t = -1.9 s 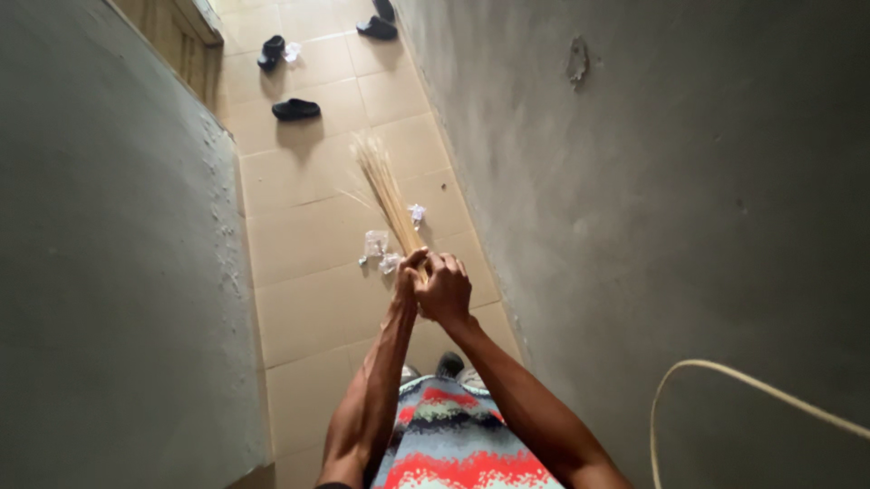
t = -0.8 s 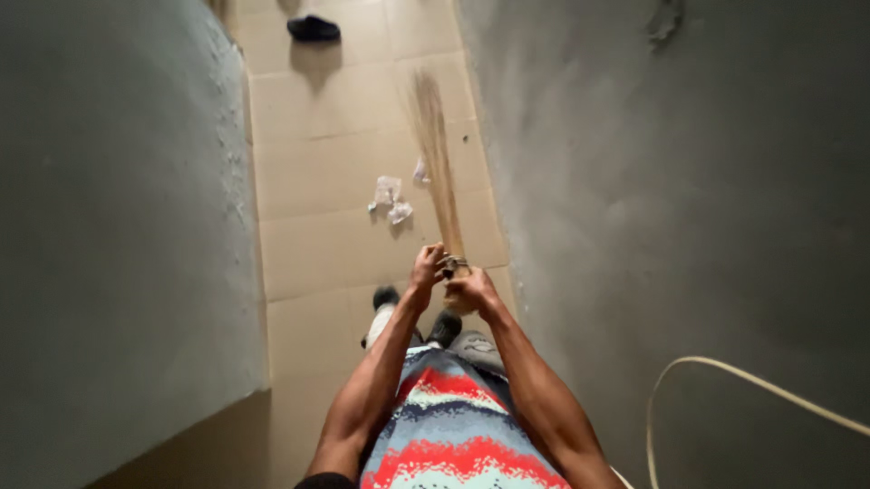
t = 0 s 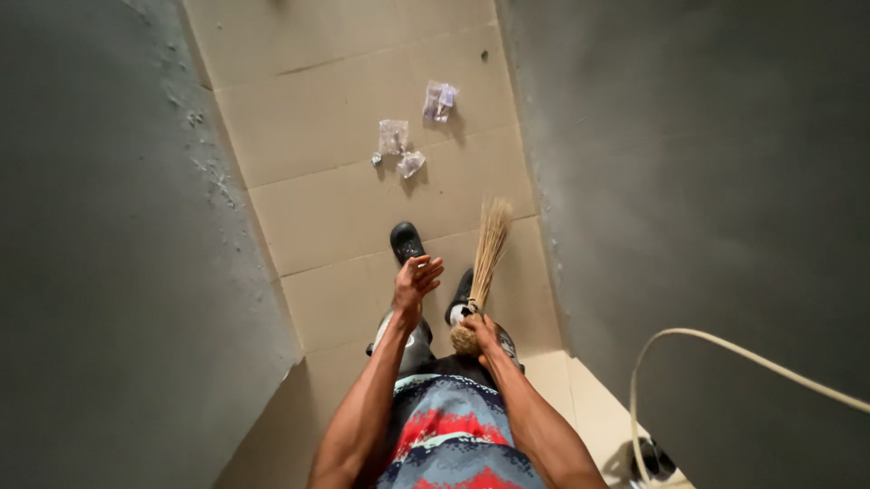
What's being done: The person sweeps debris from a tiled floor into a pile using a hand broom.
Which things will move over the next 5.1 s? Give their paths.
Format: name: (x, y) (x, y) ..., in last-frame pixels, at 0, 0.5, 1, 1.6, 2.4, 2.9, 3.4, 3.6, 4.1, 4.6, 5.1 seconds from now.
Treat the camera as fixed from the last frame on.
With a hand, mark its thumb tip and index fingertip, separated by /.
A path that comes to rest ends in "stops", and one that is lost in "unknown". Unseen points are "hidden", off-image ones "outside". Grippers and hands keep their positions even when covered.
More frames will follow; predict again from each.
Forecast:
straw hand broom: (484, 272) (437, 220) (433, 218) (462, 217) (451, 183) (460, 178) (438, 178) (440, 199) (436, 185) (433, 173) (417, 259)
crumpled purple-white wrapper: (439, 102) (439, 102) (439, 102) (431, 86) (421, 62) (408, 47) (399, 47) (399, 47) (399, 47) (408, 53) (415, 60)
flat clear plastic wrapper: (393, 136) (393, 136) (393, 136) (393, 136) (393, 136) (393, 136) (393, 136) (393, 136) (371, 136) stops
small crumpled clear wrapper: (411, 163) (411, 163) (411, 163) (411, 163) (411, 163) (411, 163) (411, 163) (411, 163) (400, 158) stops
left hand: (412, 259)/(428, 258) (385, 232)/(405, 231) (383, 230)/(403, 229) (379, 227)/(400, 226) (378, 222)/(400, 221) (379, 224)/(400, 223) (374, 229)/(396, 226) (373, 229)/(395, 225) (365, 233)/(388, 229) (369, 240)/(392, 236) (365, 240)/(388, 237)
right hand: (462, 318)/(468, 311) (429, 268)/(428, 265) (427, 258)/(425, 257) (451, 264)/(451, 257) (448, 228)/(446, 225) (452, 238)/(455, 224) (436, 239)/(439, 223) (436, 245)/(438, 235) (432, 242)/(439, 227) (443, 248)/(445, 230) (413, 300)/(410, 303)

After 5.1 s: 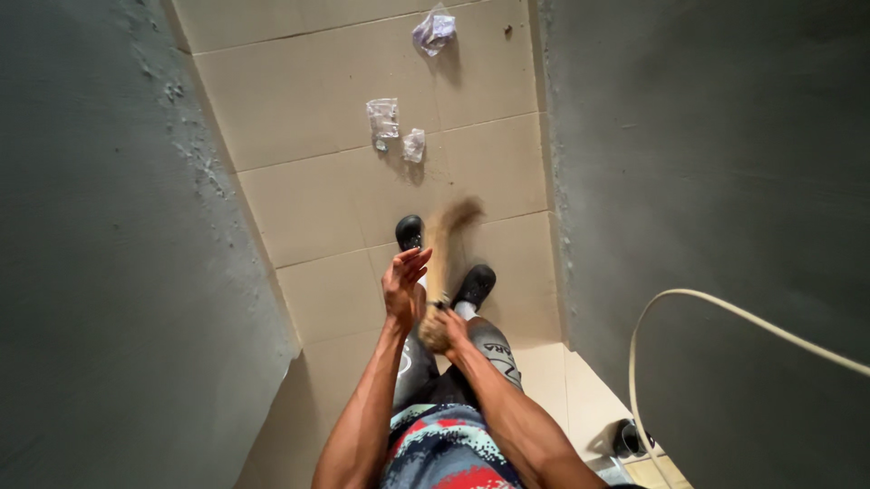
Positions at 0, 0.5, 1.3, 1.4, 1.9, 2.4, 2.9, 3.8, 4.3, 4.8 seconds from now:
straw hand broom: (438, 265) (457, 253) (457, 224) (462, 219) (477, 207) (494, 183) (528, 181) (529, 147) (537, 161) (501, 233)
small crumpled clear wrapper: (413, 145) (413, 145) (413, 145) (413, 145) (413, 145) (413, 145) (413, 145) (427, 125) (435, 127) (435, 127)
left hand: (394, 258)/(415, 250) (394, 266)/(414, 257) (400, 263)/(421, 256) (403, 255)/(423, 248) (419, 243)/(437, 233) (475, 247)/(485, 229) (503, 249)/(511, 232) (511, 261)/(517, 241) (511, 261)/(517, 242) (504, 268)/(510, 248)
right hand: (434, 309)/(431, 311) (450, 308)/(452, 295) (464, 275)/(460, 267) (467, 275)/(465, 262) (487, 250)/(481, 241) (580, 244)/(559, 215) (583, 223)/(575, 202) (588, 195)/(576, 171) (592, 205)/(582, 184) (571, 256)/(555, 237)

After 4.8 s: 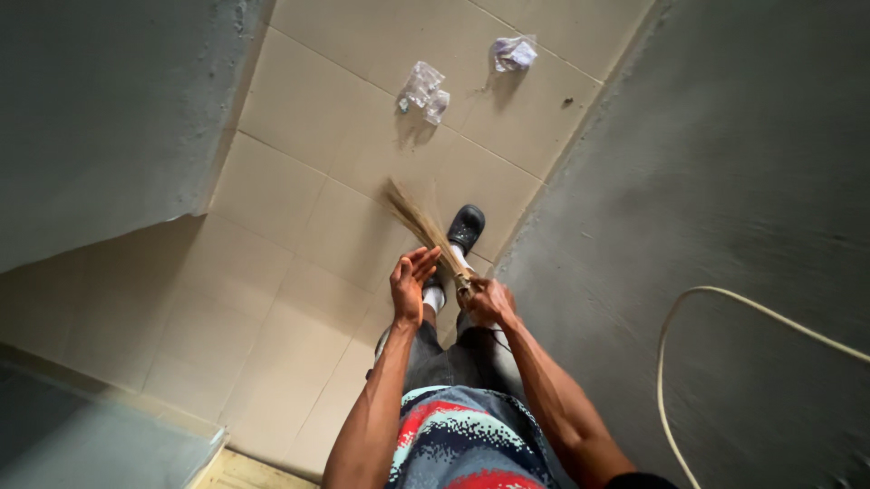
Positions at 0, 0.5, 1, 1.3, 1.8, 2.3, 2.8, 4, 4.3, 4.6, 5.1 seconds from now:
straw hand broom: (434, 240) (464, 198) (487, 189) (455, 198) (453, 181) (409, 231) (405, 191) (360, 214) (368, 185) (323, 223) (367, 176)
flat clear plastic wrapper: (420, 84) (421, 80) (420, 77) (420, 77) (419, 76) (426, 44) stops
small crumpled clear wrapper: (436, 106) (454, 79) (462, 73) stops
tiny blue-white scrap: (402, 105) (402, 105) (402, 105) (402, 105) (405, 97) (422, 44) (416, 40) stops
left hand: (403, 258)/(423, 250) (398, 261)/(419, 252) (396, 261)/(417, 252) (394, 261)/(415, 252) (387, 262)/(408, 253) (373, 265)/(395, 253) (346, 251)/(371, 243) (286, 255)/(316, 243) (275, 260)/(305, 247) (284, 254)/(313, 240) (274, 266)/(302, 250)
right hand: (470, 300)/(471, 277) (487, 276)/(487, 254) (508, 252)/(512, 235) (481, 279)/(489, 254) (476, 241)/(482, 221) (447, 286)/(449, 268) (431, 262)/(439, 234) (398, 269)/(401, 249) (392, 238)/(397, 218) (361, 264)/(359, 252) (398, 225)/(401, 212)

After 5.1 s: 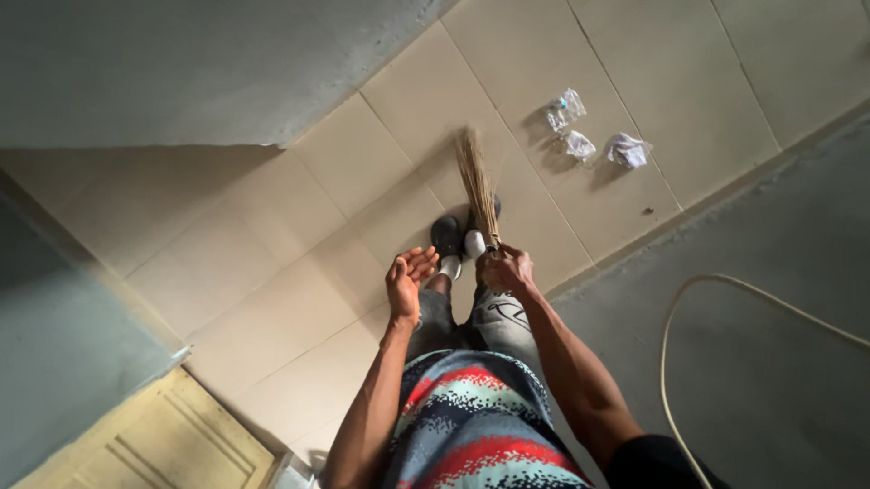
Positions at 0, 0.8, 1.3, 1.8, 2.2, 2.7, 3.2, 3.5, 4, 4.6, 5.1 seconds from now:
straw hand broom: (481, 204) (481, 190) (476, 195) (458, 189) (444, 197) (438, 181) (439, 161) (454, 156) (487, 135) (509, 112) (536, 119)
left hand: (398, 257)/(418, 250) (408, 250)/(427, 242) (420, 230)/(439, 223) (409, 218)/(432, 206) (368, 210)/(396, 195) (396, 196)/(405, 197) (422, 170)/(441, 174) (436, 167)/(452, 168) (477, 151)/(487, 138) (504, 152)/(499, 128) (518, 190)/(516, 153)
right hand: (490, 258)/(494, 247) (497, 244)/(501, 229) (496, 243)/(500, 231) (493, 227)/(494, 220) (474, 236)/(475, 232) (460, 212)/(449, 209) (449, 198)/(438, 192) (462, 192)/(479, 181) (480, 180)/(483, 166) (510, 178)/(524, 156) (527, 218)/(521, 203)

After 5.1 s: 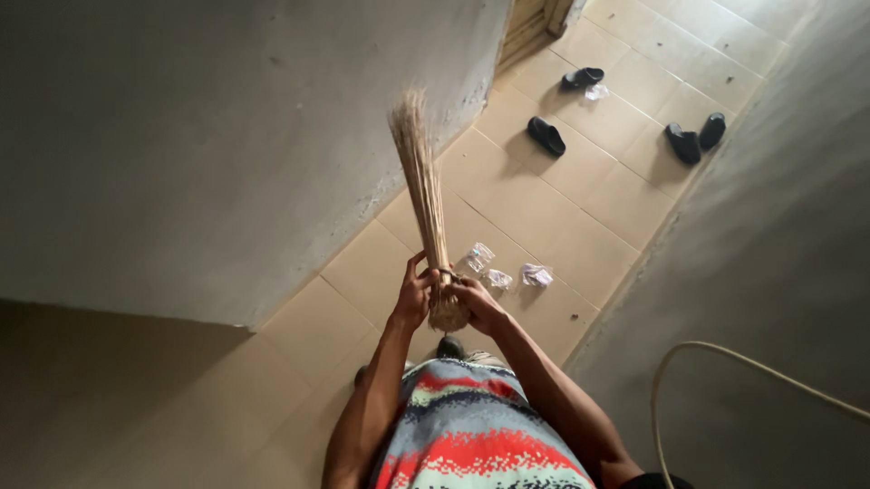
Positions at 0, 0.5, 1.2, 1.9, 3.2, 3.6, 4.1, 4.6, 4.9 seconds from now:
straw hand broom: (431, 224) (418, 265) (386, 313) (428, 296) (448, 312) (409, 309) (433, 288) (367, 319) (395, 290)
left hand: (435, 272)/(428, 251) (421, 298)/(418, 292) (376, 332)/(381, 330) (373, 318)/(385, 322) (381, 309)/(395, 313) (380, 314)/(394, 316) (376, 312)/(389, 314) (363, 299)/(378, 303) (347, 291)/(363, 297)
right hand: (446, 286)/(441, 282) (426, 328)/(436, 305) (390, 366)/(397, 353) (435, 345)/(445, 336) (457, 360)/(463, 351) (431, 366)/(439, 350) (440, 331)/(448, 325) (394, 359)/(400, 342) (397, 333)/(409, 325)

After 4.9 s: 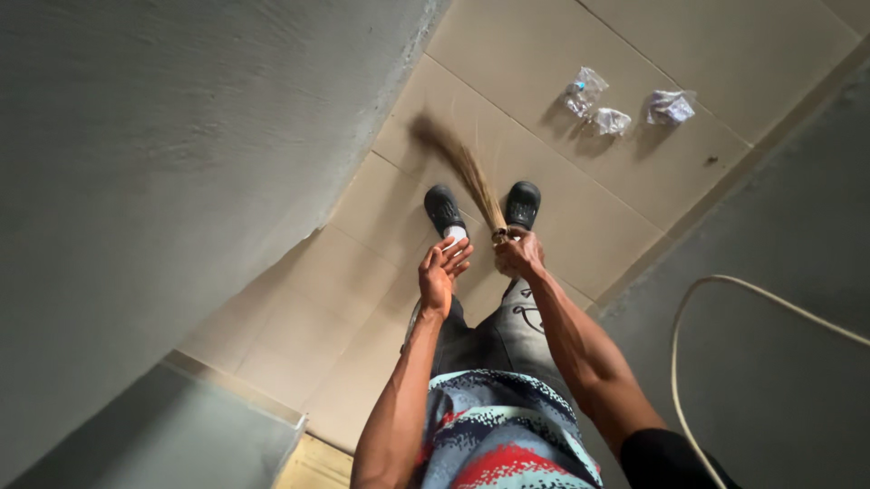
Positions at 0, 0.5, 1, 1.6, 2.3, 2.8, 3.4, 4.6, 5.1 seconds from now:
straw hand broom: (478, 187) (407, 230) (455, 176) (469, 156) (460, 165) (468, 130) (465, 128) (539, 129) (561, 149)
left hand: (435, 247)/(452, 239) (413, 240)/(432, 233) (407, 236)/(426, 229) (416, 234)/(434, 229) (424, 230)/(443, 225) (425, 229)/(444, 224) (419, 227)/(438, 221) (478, 185)/(493, 183) (512, 164)/(525, 166)
right hand: (492, 248)/(502, 230) (450, 272)/(452, 263) (480, 233)/(483, 225) (492, 208)/(496, 202) (488, 229)/(494, 218) (475, 210)/(483, 191) (467, 211)/(482, 191) (542, 212)/(556, 193) (566, 211)/(569, 208)

